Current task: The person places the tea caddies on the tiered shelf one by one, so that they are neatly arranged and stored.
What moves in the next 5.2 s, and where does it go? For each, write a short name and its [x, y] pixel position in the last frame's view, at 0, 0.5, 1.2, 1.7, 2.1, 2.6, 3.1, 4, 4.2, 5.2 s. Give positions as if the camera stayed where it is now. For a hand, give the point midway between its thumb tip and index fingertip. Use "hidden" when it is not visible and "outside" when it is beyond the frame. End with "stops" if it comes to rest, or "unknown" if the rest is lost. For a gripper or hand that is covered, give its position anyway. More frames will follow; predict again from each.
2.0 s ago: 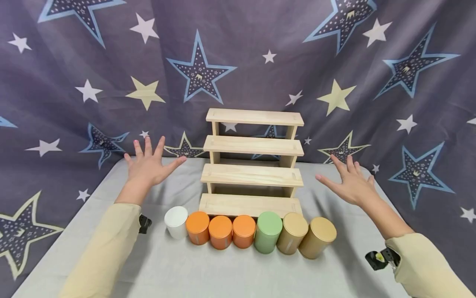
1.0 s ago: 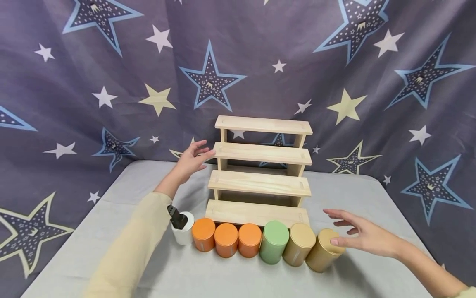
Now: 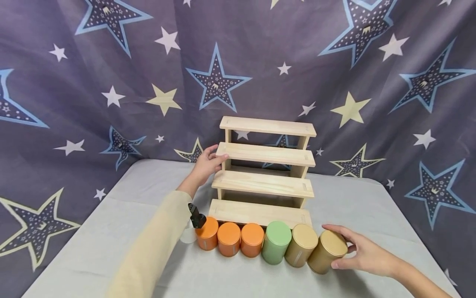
gold tea caddy: [327, 252] [327, 252] [326, 250] [332, 243] [339, 230] [341, 215] [335, 201] [309, 171] [304, 166] [269, 147]
right hand: [321, 242] [320, 243] [320, 240] [327, 232] [336, 218] [339, 203] [333, 188] [306, 157] [301, 152] [263, 133]

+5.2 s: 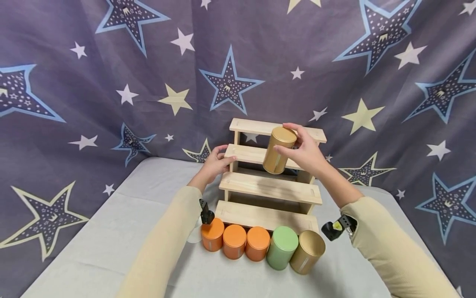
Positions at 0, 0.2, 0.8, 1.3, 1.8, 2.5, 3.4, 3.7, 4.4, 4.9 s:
gold tea caddy: [280, 150] [273, 146] [260, 140] [254, 136] [252, 138] hidden [248, 137] stops
right hand: [274, 136] [267, 132] [255, 127] [249, 123] [246, 124] unknown

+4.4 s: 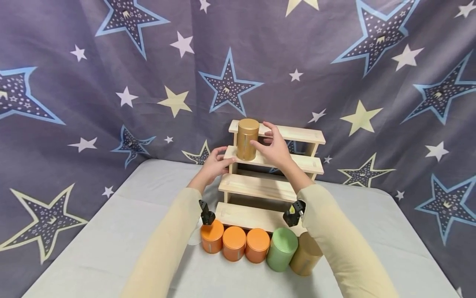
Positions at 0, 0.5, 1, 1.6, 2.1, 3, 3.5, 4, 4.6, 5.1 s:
right hand: [252, 132] [254, 136] [256, 144] [267, 159] [277, 175] [291, 207] [301, 229] [303, 242] stops

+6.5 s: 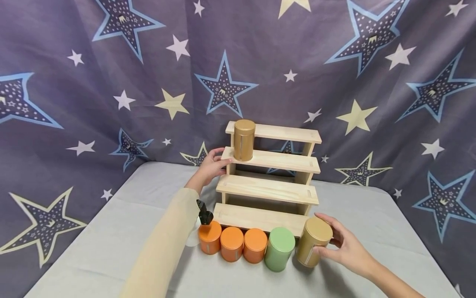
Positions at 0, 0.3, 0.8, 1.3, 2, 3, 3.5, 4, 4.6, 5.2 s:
gold tea caddy: [314, 243] [316, 235] [317, 217] [312, 196] [307, 178] [288, 153] [283, 149] [280, 146] [275, 144] [270, 144]
right hand: [309, 229] [312, 221] [316, 205] [310, 184] [304, 166] [285, 140] [280, 136] [276, 134] [271, 132] [267, 132]

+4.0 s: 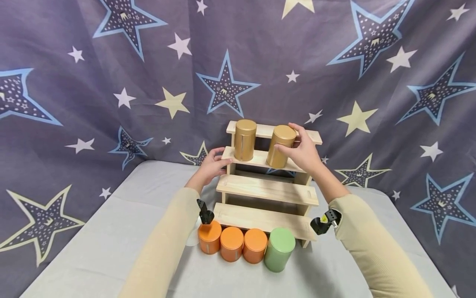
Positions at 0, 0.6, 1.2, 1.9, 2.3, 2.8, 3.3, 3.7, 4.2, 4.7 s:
gold tea caddy: [281, 147] [276, 144] [271, 144] stops
right hand: [277, 134] [273, 132] [268, 132] [266, 132] [267, 132] [268, 132] [271, 133] [276, 135] [281, 140] [281, 148]

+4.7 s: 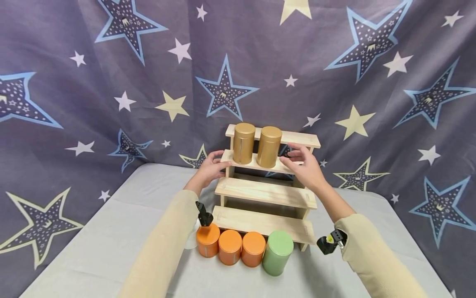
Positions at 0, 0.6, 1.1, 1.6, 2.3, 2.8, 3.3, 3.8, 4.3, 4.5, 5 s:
right hand: [280, 151] [282, 167] [279, 188] [278, 209] [279, 234] [280, 242] [279, 246] [277, 245] [272, 243] stops

